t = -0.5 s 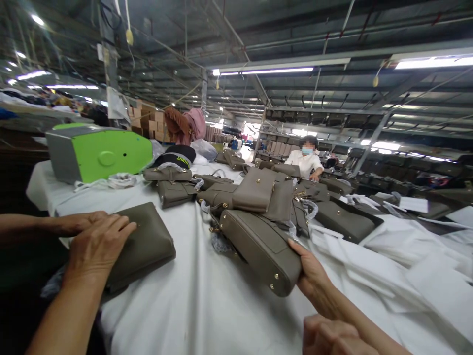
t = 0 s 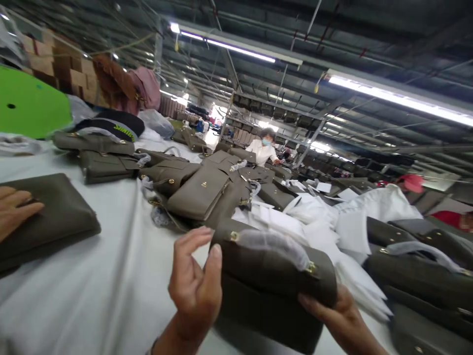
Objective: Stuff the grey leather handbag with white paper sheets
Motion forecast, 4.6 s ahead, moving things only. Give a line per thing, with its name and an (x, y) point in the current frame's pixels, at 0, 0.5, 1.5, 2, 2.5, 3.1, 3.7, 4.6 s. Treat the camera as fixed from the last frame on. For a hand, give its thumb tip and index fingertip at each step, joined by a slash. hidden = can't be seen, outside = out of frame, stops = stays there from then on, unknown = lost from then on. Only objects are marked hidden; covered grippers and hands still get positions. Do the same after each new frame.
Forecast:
grey leather handbag: (270, 286) (322, 349) outside outside outside (316, 351) (326, 348) outside
left hand: (218, 248)/(212, 239) (281, 259)/(276, 245) outside (311, 324)/(309, 317) (298, 300)/(297, 300) (322, 305)/(330, 297) (331, 290)/(316, 289) (298, 281)/(301, 267)
right hand: (300, 294)/(294, 282) outside/(329, 319) outside/(347, 293) (326, 343)/(352, 303) unknown

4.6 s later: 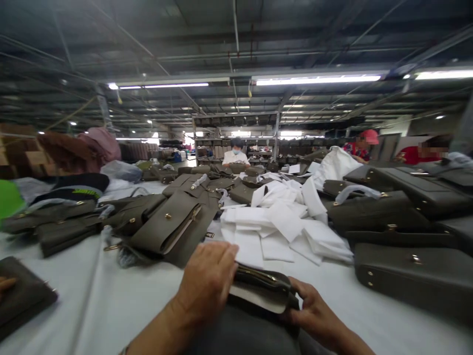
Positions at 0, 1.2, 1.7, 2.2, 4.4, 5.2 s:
grey leather handbag: (248, 311) (243, 302) (229, 328) (216, 312) (237, 310) (239, 322)
white padding sheet: (285, 221) (290, 212) (263, 271) (248, 266) (270, 262) (257, 270)
left hand: (230, 259)/(234, 247) (236, 290)/(236, 287) (202, 254)/(224, 256) (214, 273)/(225, 265) (229, 296)/(231, 283) (223, 289)/(234, 268)
right hand: (283, 316)/(281, 303) (288, 211)/(292, 209) (265, 256)/(257, 238) (223, 248)/(221, 240) (257, 269)/(252, 238) (257, 281)/(242, 258)

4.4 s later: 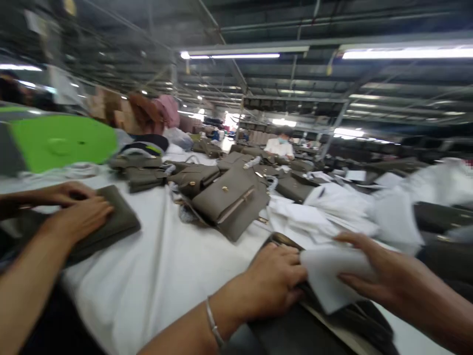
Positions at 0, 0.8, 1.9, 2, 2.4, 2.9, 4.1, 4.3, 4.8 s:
grey leather handbag: (318, 320) (314, 332) (311, 324) (309, 320) (308, 314) (313, 320) (322, 325) (320, 331) (319, 324)
white padding sheet: (336, 275) (334, 279) (321, 275) (320, 275) (321, 280) (322, 284) (333, 290) (334, 298) (322, 281)
left hand: (304, 299)/(306, 285) (290, 285)/(303, 268) (291, 283)/(300, 282) (295, 272)/(300, 273) (297, 252)/(307, 253) (305, 261)/(305, 263) (301, 263)/(299, 264) (304, 265)/(301, 265) (301, 255)/(295, 255)
right hand: (346, 284)/(335, 244) (361, 305)/(333, 266) (347, 296)/(319, 265) (352, 301)/(321, 269) (366, 315)/(325, 281) (348, 303)/(320, 278) (351, 304)/(332, 274) (341, 300)/(353, 307) (322, 287)/(336, 301)

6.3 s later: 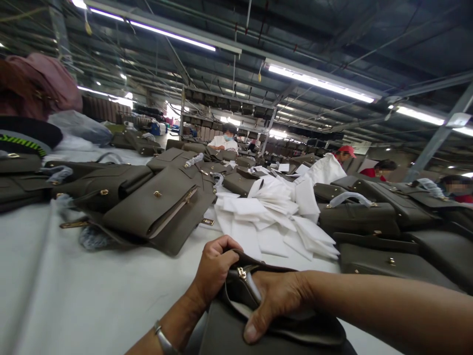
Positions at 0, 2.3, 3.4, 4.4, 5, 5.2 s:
grey leather handbag: (270, 320) (264, 296) (297, 309) (279, 280) (280, 288) (278, 292)
white padding sheet: (253, 288) (262, 276) (267, 263) stops
left hand: (238, 256)/(240, 255) (230, 258)/(236, 256) (282, 274)/(279, 281) (262, 263)/(266, 270) (255, 257)/(255, 253) (240, 272)/(248, 257)
right hand: (251, 353)/(226, 308) (287, 283)/(276, 275) (310, 287)/(291, 240) (308, 275)/(294, 266) (306, 271)/(299, 266) (303, 266)/(293, 246)

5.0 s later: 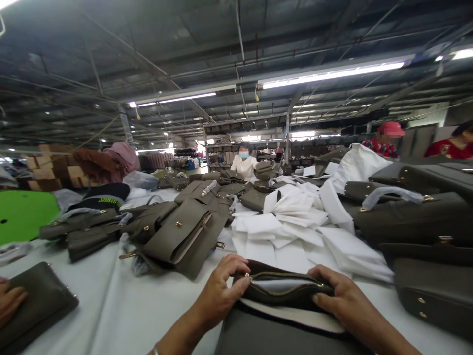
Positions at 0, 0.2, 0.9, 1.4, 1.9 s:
grey leather handbag: (281, 316) (284, 321) (270, 317) (271, 310) (276, 306)
left hand: (248, 279)/(250, 275) (238, 295)/(246, 279) (236, 282)/(239, 278) (235, 277)/(236, 278) (240, 285)/(238, 272)
right hand: (318, 297)/(311, 291) (318, 290)/(305, 266) (249, 274)/(247, 270) (249, 274)/(241, 267) (240, 266)/(251, 271)

